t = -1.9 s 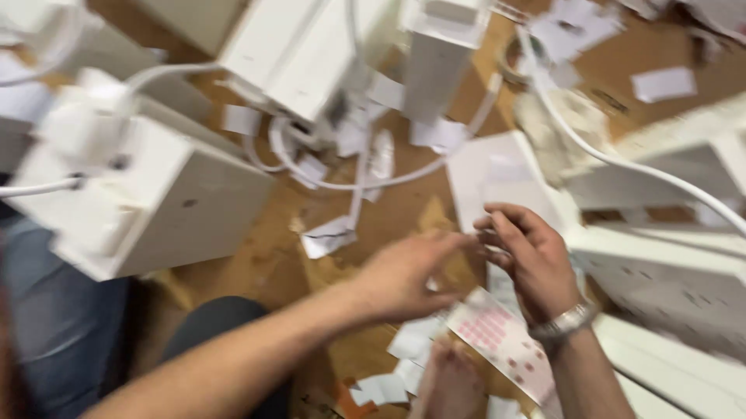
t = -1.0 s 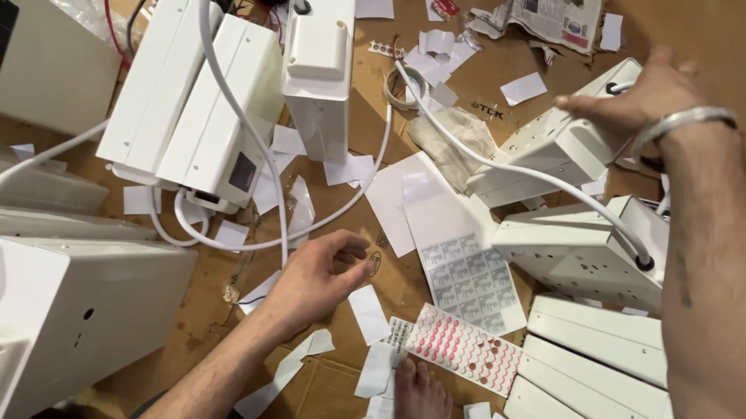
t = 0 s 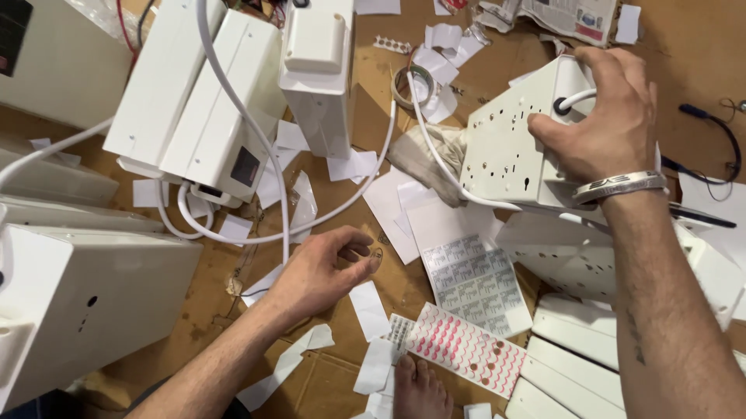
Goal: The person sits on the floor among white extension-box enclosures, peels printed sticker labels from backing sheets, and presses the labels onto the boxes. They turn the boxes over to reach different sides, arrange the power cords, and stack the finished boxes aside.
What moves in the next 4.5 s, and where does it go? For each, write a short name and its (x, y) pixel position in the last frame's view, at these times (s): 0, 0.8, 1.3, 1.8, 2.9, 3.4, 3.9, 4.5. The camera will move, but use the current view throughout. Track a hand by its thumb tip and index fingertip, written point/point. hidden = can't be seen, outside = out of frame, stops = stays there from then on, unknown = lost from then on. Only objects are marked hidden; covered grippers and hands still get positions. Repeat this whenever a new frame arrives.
white enclosure box with black display: (317, 72) (337, 66) (341, 186) (364, 188) (407, 174) (330, 245) (264, 353) (163, 341)
left hand: (375, 264)/(368, 246) (346, 89)/outside (338, 268)/(280, 238) (335, 295)/(268, 249) outside/(353, 343) (194, 365)/(196, 302) (183, 397)/(229, 372) (85, 388)/(151, 359)
right hand: (539, 120)/(580, 59) (440, 159)/(465, 129) (364, 175)/(318, 176) (444, 175)/(402, 164) (412, 197)/(367, 200) (376, 216)/(348, 208) (253, 255)/(254, 292) (163, 249)/(188, 295)

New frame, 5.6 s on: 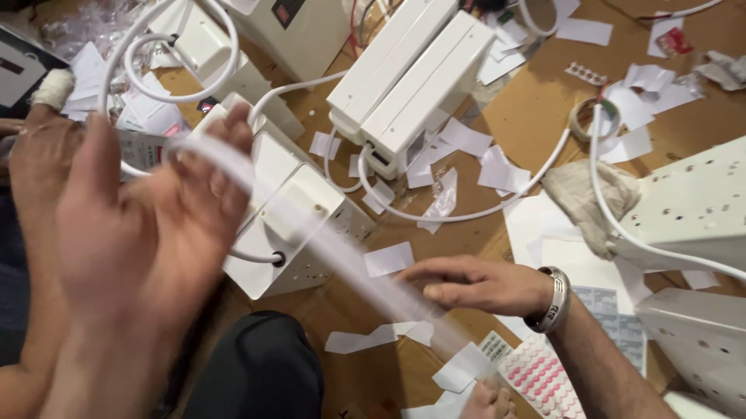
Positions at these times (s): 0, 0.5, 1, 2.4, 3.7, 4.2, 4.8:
white enclosure box with black display: (297, 33) (297, 33) (297, 33) outside outside outside outside
left hand: (116, 123)/(226, 122) (116, 60)/(137, 49) (301, 136)/(284, 106) outside (183, 19)/outside outside outside
right hand: (432, 293)/(401, 282) (501, 248)/(469, 237) (508, 248)/(484, 240) (368, 33)/(365, 1) outside outside outside

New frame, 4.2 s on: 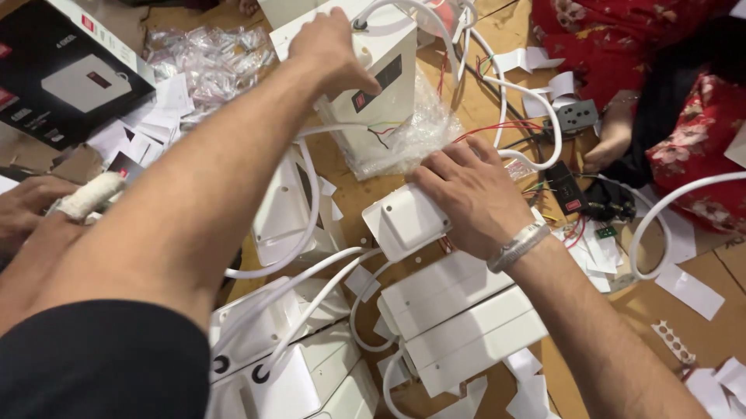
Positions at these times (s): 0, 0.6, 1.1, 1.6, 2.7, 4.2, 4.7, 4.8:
white enclosure box with black display: (422, 215) (420, 214) (414, 212) (416, 217) (409, 194) (385, 162) (380, 131) (379, 130)
white enclosure box with black display: (367, 84) (367, 88) (363, 81) (356, 92) (347, 100) stops
left hand: (372, 91)/(337, 27) (370, 89)/(347, 47) (363, 80)/(341, 44) (357, 91)/(338, 57) (409, 239)/(389, 171) (425, 156)/(372, 124) (392, 148)/(374, 89) (388, 148)/(381, 79)
right hand: (446, 210)/(414, 181) (448, 208)/(412, 175) (446, 208)/(411, 175) (444, 233)/(411, 179) (423, 211)/(404, 153) (392, 230)/(418, 183) (367, 228)/(380, 176) (360, 229)/(381, 170)

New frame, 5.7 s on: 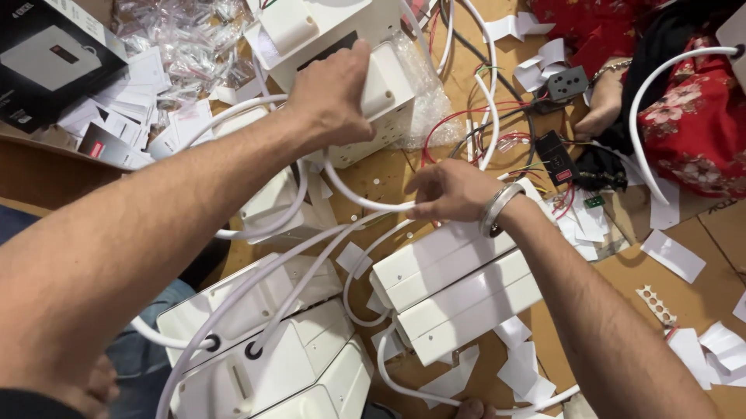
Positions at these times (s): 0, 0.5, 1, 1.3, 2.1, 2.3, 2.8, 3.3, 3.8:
white enclosure box with black display: (364, 107) (372, 134) (368, 136) (362, 138) (359, 164) (373, 182) (395, 198) (389, 200) (335, 193)
white enclosure box with black display: (280, 198) (280, 198) (280, 198) (280, 198) (256, 186) (246, 195) (274, 165) (288, 137) (285, 125)
left hand: (357, 127)/(354, 66) (365, 147)/(364, 82) (364, 148)/(355, 87) (360, 154)/(352, 93) (223, 154)/(279, 129) (227, 180)/(283, 166) (248, 185)/(263, 134) (278, 156)/(249, 121) (297, 141)/(260, 108)
right hand: (419, 211)/(417, 193) (419, 173)/(431, 132) (417, 178)/(429, 141) (416, 172)/(431, 125) (386, 178)/(367, 127) (407, 190)/(378, 137) (436, 193)/(393, 150) (418, 191)/(377, 151) (362, 206)/(330, 149)

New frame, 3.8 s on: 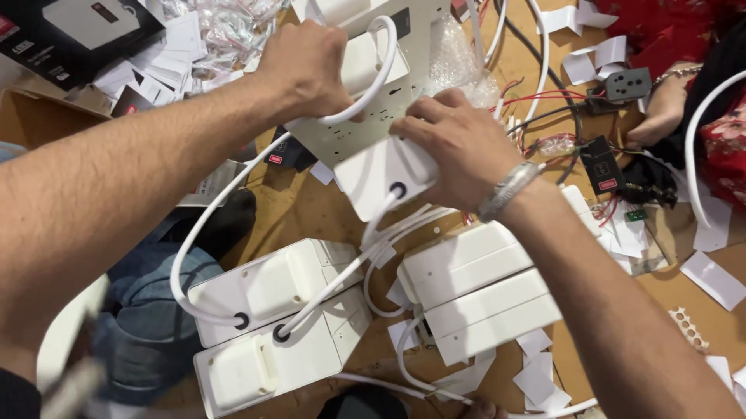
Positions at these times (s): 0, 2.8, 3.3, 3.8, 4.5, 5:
white enclosure box with black display: (394, 175) (416, 236) (363, 213) (355, 204) (388, 182) (388, 182)
white enclosure box with black display: (356, 95) (396, 133) stops
white enclosure box with round indicator hole: (472, 262) (472, 262) (472, 262) (472, 262) (495, 200) (487, 202)
white enclosure box with small dark display: (495, 312) (495, 312) (495, 312) (495, 312) (495, 312) (507, 281)
right hand: (419, 191)/(396, 127) (476, 230)/(438, 159) (382, 221)/(346, 170) (405, 189)/(387, 165) (514, 302)/(496, 259) (505, 299)/(480, 270)

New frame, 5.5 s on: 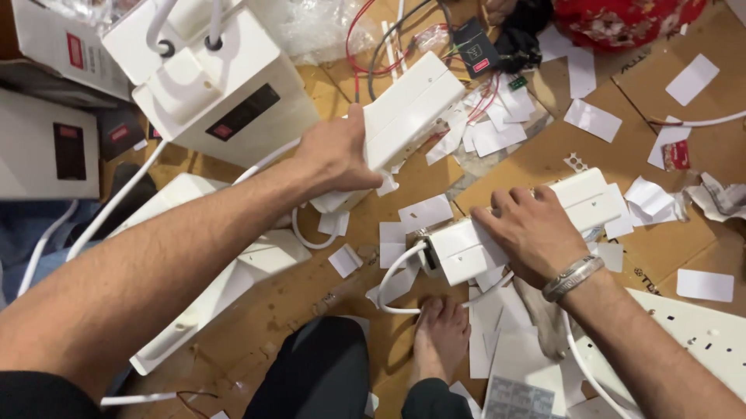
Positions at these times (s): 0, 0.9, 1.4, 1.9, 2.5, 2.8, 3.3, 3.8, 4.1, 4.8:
white enclosure box with round indicator hole: (394, 126) (418, 182) (504, 151) (542, 105) (445, 123) (369, 122) (289, 143) (288, 155) (292, 159) (296, 147)
white enclosure box with small dark display: (522, 227) (530, 242) stops
white power cord: (268, 159) (268, 159) (268, 159) (318, 162) (240, 76) (291, 135) (280, 126) (117, 91) (128, 139) (257, 98)
left hand: (375, 176)/(353, 125) (390, 55)/(383, 92) (431, 88)/(430, 88) (326, 160)/(311, 152) (300, 28)/(309, 43) (369, 74)/(366, 80) (331, 80)/(333, 96) (176, 108)/(224, 98) (105, 118)/(185, 151) (270, 30)/(252, 26)
right hand: (508, 237)/(479, 209) (422, 221)/(482, 176) (600, 141)/(548, 123) (637, 136)/(607, 105) (481, 156)/(514, 125) (365, 167)/(435, 151) (359, 175)/(346, 106) (323, 161)/(296, 149) (334, 173)/(292, 142) (333, 164)/(286, 136)

